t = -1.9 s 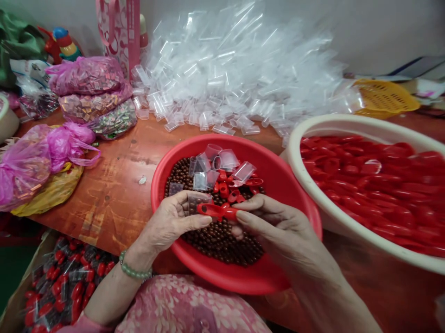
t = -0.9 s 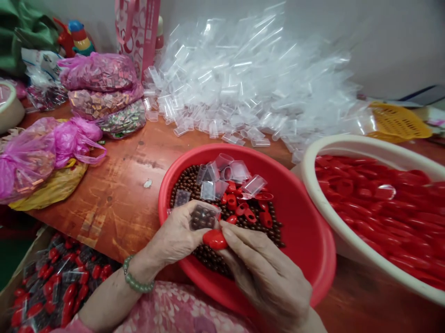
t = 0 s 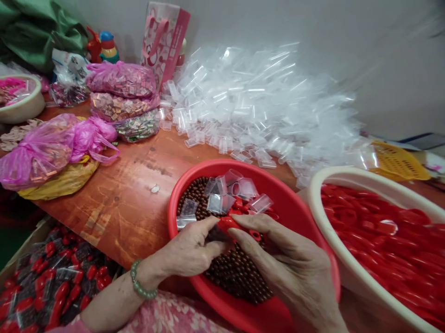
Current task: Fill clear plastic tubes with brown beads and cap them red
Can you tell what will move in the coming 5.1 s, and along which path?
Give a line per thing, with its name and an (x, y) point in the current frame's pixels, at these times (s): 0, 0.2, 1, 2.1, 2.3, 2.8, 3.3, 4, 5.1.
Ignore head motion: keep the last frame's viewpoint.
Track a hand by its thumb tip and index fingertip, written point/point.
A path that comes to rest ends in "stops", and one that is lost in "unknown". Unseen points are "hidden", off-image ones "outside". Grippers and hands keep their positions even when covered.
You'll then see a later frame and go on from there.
clear plastic tube: (216, 235) (217, 236) (222, 239) (222, 254) (222, 254) (223, 245) (244, 263) (39, 293) hidden
red plastic cap: (228, 225) (228, 224) (228, 228) (222, 235) (220, 235) (224, 224) (242, 243) (44, 280) hidden
right hand: (233, 232)/(229, 224) (232, 231)/(229, 223) (233, 237)/(228, 234) (212, 251)/(214, 223) (211, 249)/(215, 224) (212, 245)/(216, 214) (234, 255)/(238, 229) (196, 229)/(192, 225) (215, 255)/(205, 250)

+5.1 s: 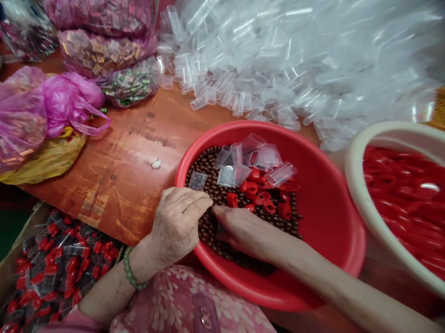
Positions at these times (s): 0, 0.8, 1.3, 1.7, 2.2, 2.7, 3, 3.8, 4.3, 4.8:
clear plastic tube: hidden (227, 212) (238, 224) (234, 218) (230, 217) (236, 216) (231, 206) (215, 190) (224, 199) (222, 196)
red plastic cap: hidden hidden hidden hidden hidden (252, 210) (252, 210) (252, 211) (272, 218) (252, 204)
left hand: (201, 209)/(217, 204) (203, 222)/(219, 189) (243, 242)/(243, 191) (236, 233)/(250, 208) (254, 242)/(248, 225) (263, 235)/(255, 224) (252, 220)/(249, 204) (249, 204)/(228, 189) (257, 214)/(245, 201) (255, 208)/(243, 198)
right hand: (222, 229)/(212, 225) (225, 228)/(211, 200) (255, 246)/(234, 217) (246, 233)/(257, 228) (265, 230)/(267, 224) (255, 219)/(255, 221) (231, 211)/(234, 213) (247, 223)/(235, 227) (267, 222)/(273, 206) (253, 213)/(242, 189)

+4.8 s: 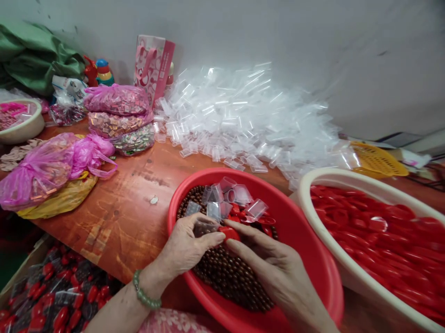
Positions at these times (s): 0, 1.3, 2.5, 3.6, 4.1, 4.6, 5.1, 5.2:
clear plastic tube: (206, 228) (215, 233) (218, 239) (222, 274) (233, 286) (220, 270) (223, 283) (205, 287)
red plastic cap: (228, 234) (226, 221) (224, 229) (225, 251) (231, 261) (220, 247) (226, 263) (213, 263)
left hand: (228, 236)/(221, 229) (240, 243)/(228, 245) (234, 250)/(225, 252) (208, 222)/(237, 267) (227, 240)/(229, 262) (204, 229)/(233, 265) (209, 231)/(230, 271) (200, 245)/(222, 294)
right hand: (228, 241)/(221, 222) (227, 223)/(222, 213) (228, 236)/(221, 223) (216, 279)/(223, 241) (220, 282)/(218, 252) (218, 275)/(211, 238) (230, 284)/(215, 246) (223, 281)/(206, 242)

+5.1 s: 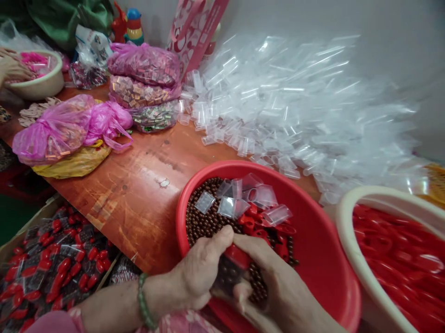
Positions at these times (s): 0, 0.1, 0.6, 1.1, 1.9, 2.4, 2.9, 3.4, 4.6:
clear plastic tube: (229, 274) (210, 273) (54, 253) hidden hidden hidden hidden hidden hidden
red plastic cap: (237, 255) (224, 252) (56, 243) hidden hidden hidden hidden hidden hidden
clear plastic tube: (204, 202) (204, 202) (206, 199) (209, 205) (216, 219) (241, 230) (245, 228) (242, 228) (227, 214)
left hand: (225, 221)/(239, 263) (214, 232)/(226, 284) (59, 243)/(59, 247) (75, 231)/(67, 227) (203, 244)/(205, 212) (255, 248)/(260, 222) (258, 244)/(252, 236) (253, 244)/(256, 233) (243, 228)/(240, 219)
right hand: (236, 276)/(230, 237) (228, 271)/(219, 230) (200, 202)/(208, 196) (229, 241)/(216, 236) (214, 229)/(207, 211) (243, 241)/(234, 224) (264, 244)/(268, 249) (253, 239)/(241, 242) (257, 238)/(248, 231)

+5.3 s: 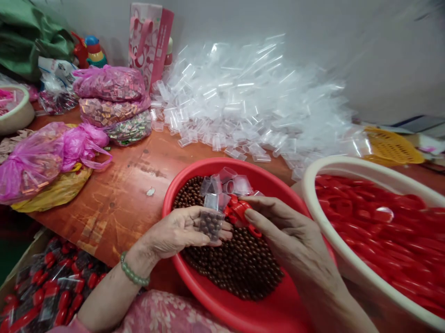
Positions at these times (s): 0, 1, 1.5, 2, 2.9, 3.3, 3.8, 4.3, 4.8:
red plastic cap: (243, 212) (242, 217) (225, 221) (235, 220) (223, 210) (235, 203) (237, 207) (234, 210) (229, 213)
left hand: (220, 243)/(224, 218) (223, 238)/(226, 234) (221, 239)/(223, 240) (221, 239)/(224, 237) (222, 248)/(221, 229) (221, 231)/(224, 227) (223, 235)/(237, 227) (227, 236)/(238, 223) (229, 240)/(233, 236)
right hand: (244, 211)/(237, 201) (243, 217)/(237, 208) (231, 226)/(219, 218) (243, 225)/(229, 212) (226, 210)/(222, 199) (238, 204)/(238, 193) (236, 208)/(236, 196) (237, 211)/(234, 200) (231, 218)/(227, 206)

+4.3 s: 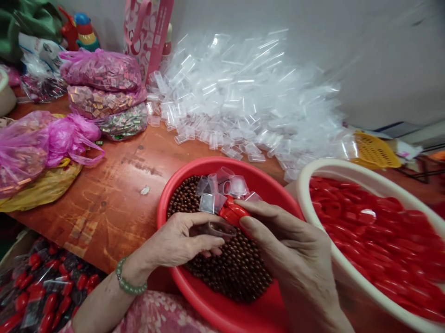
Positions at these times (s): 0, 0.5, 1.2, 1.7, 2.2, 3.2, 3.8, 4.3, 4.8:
red plastic cap: (235, 215) (229, 218) (226, 216) (223, 218) (222, 216) (218, 218) (217, 220) (221, 213) (226, 205)
left hand: (226, 242)/(237, 227) (227, 246)/(231, 241) (219, 257)/(234, 243) (218, 243)/(224, 242) (218, 238)/(222, 240) (218, 239)/(221, 240) (217, 243)/(211, 246) (223, 224)/(218, 205) (205, 206)/(219, 206)
right hand: (238, 216)/(235, 204) (231, 223)/(228, 210) (228, 217)/(223, 208) (226, 222)/(220, 214) (223, 222)/(218, 214) (206, 236)/(213, 205) (200, 240)/(207, 208) unknown

